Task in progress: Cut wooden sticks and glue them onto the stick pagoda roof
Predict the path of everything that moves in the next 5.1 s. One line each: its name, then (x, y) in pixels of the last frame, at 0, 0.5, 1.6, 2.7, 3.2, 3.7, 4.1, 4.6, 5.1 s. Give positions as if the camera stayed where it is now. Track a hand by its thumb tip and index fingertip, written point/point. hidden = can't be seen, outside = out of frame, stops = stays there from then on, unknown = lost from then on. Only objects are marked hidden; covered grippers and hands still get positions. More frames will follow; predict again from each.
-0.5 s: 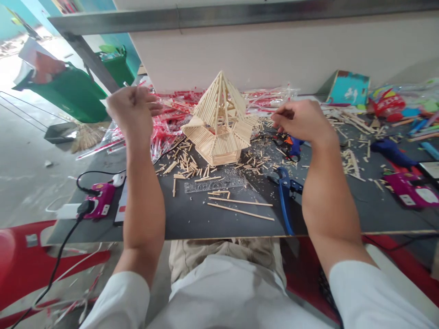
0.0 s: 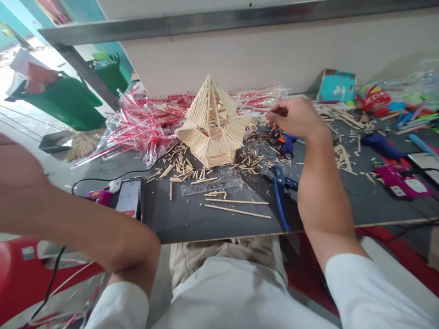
long wooden stick: (237, 202) (237, 202) (237, 202) (237, 202) (237, 202) (237, 202) (237, 202) (232, 197) (224, 135)
right hand: (268, 117)/(269, 122) (267, 121)/(266, 123) (268, 125)/(267, 128) (270, 125)/(267, 125) (272, 124)/(270, 125) (268, 130)/(267, 131) (234, 167)/(236, 173) (231, 196)/(230, 198) (221, 136)/(226, 140)

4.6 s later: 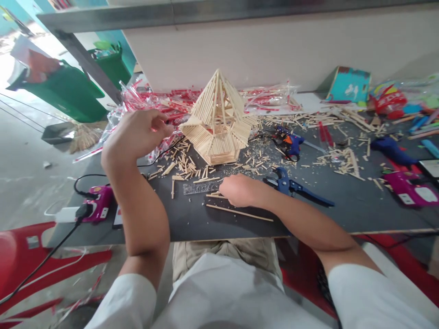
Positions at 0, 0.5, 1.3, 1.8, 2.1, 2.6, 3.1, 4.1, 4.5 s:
long wooden stick: (235, 198) (230, 136) (228, 132) (214, 127) (224, 83) (219, 121) (220, 121) stops
left hand: (173, 131)/(169, 126) (215, 145)/(209, 155) (216, 142)/(217, 151) (172, 113)/(182, 121) (199, 106)/(203, 118) (221, 131)/(215, 146) (219, 134)/(216, 147) (224, 137)/(221, 147) (222, 137)/(221, 145)
right hand: (234, 197)/(232, 199) (227, 138)/(232, 141) (235, 130)/(237, 137) (244, 141)/(257, 151) (235, 118)/(237, 133) (234, 113)/(236, 114) (230, 95)/(240, 96) (226, 109)/(225, 109) (223, 107)/(226, 108)

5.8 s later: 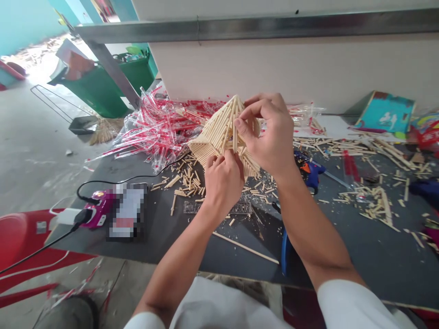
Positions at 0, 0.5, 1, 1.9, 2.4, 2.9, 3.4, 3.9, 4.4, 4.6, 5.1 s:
long wooden stick: (235, 142) (235, 142) (234, 141) (234, 141) (227, 146) (253, 227) (240, 240) (246, 241) (219, 189) (219, 192) (225, 202)
blue-handled cutter: (285, 239) (285, 239) (285, 239) (285, 239) (285, 239) (285, 239) (285, 239) (285, 239) (285, 239) (285, 239) (301, 245)
left hand: (235, 160)/(237, 162) (235, 161)/(239, 159) (236, 161)/(237, 155) (239, 156)/(238, 157) (228, 165)/(234, 172) (235, 232)/(236, 232) (229, 246)/(228, 244) (233, 248)/(232, 246) (212, 199)/(213, 198) (214, 202)/(213, 202) (220, 208)/(215, 215)
right hand: (238, 119)/(241, 120) (239, 122)/(242, 121) (242, 121)/(243, 121) (239, 125)/(241, 124) (299, 135)/(307, 131) (273, 235)/(266, 218) (254, 243)/(245, 241) (261, 240)/(250, 239) (229, 254)/(227, 253) (226, 241)/(224, 242) (301, 241)/(313, 229)

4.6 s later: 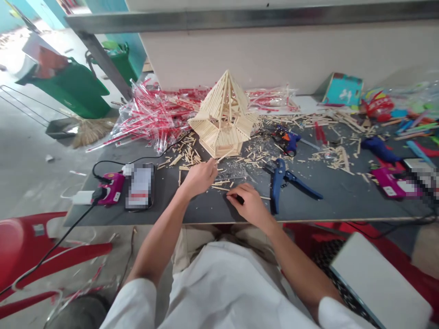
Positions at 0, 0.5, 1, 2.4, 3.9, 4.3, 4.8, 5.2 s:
long wooden stick: (219, 159) (226, 162) (227, 160) (228, 160) (231, 163) (231, 164) (232, 162) (237, 172)
blue-handled cutter: (285, 180) (285, 180) (283, 181) (255, 180) (247, 179) (247, 179) (246, 178) (254, 184)
left hand: (216, 167)/(215, 169) (222, 167)/(219, 174) (224, 169)/(223, 174) (227, 168)/(231, 174) (230, 169)/(235, 177) (230, 170)/(233, 179) (230, 169)/(234, 179) (238, 178)/(240, 188)
right hand: (229, 195)/(228, 196) (286, 185)/(294, 177) (274, 190)/(298, 175) (253, 187)/(256, 188) (245, 186)/(244, 185) (244, 185)/(243, 185) (241, 184)/(247, 189) (250, 191)/(261, 197)

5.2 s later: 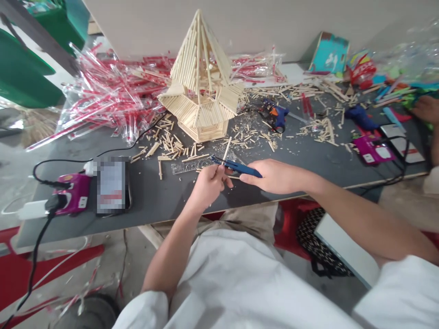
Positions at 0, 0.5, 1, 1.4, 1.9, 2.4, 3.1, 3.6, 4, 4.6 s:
long wooden stick: (225, 157) (226, 166) (227, 168) (227, 169) (224, 174) hidden hidden hidden (212, 98) (221, 99)
blue-handled cutter: (244, 169) (245, 179) (246, 182) (244, 183) (235, 188) (232, 183) (263, 160) (264, 157) (262, 153) (262, 153)
left hand: (226, 164)/(230, 175) (232, 172)/(234, 185) (228, 177)/(232, 187) (227, 179)/(231, 190) (215, 198)/(220, 199) (213, 191)/(211, 201) (221, 150)/(217, 146) (222, 145)/(221, 146) (211, 102)/(212, 104) (213, 120)/(217, 64)
right hand: (240, 177)/(252, 182) (244, 185)/(259, 191) (243, 187)/(255, 192) (244, 189)/(254, 192) (236, 192)/(255, 204) (237, 185)/(252, 200) (264, 169)/(276, 157) (261, 165)/(267, 146) (225, 81)/(227, 81) (221, 77)/(227, 69)

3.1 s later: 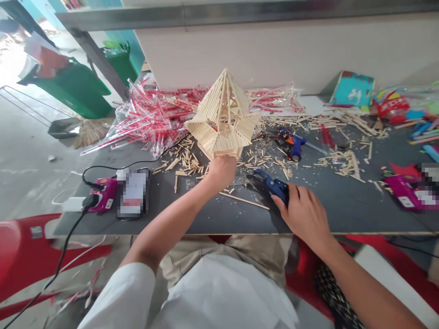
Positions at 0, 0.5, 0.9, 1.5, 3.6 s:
long wooden stick: hidden hidden (230, 134) (238, 134) (203, 123)
left hand: (235, 173)/(230, 168) (235, 170)/(235, 170) (229, 137)/(230, 137) (229, 149)/(238, 107) (216, 141)/(216, 106)
right hand: (277, 198)/(290, 187) (273, 193)/(280, 174) (242, 123)/(245, 121) (239, 119)/(246, 111) (243, 173)/(232, 157)

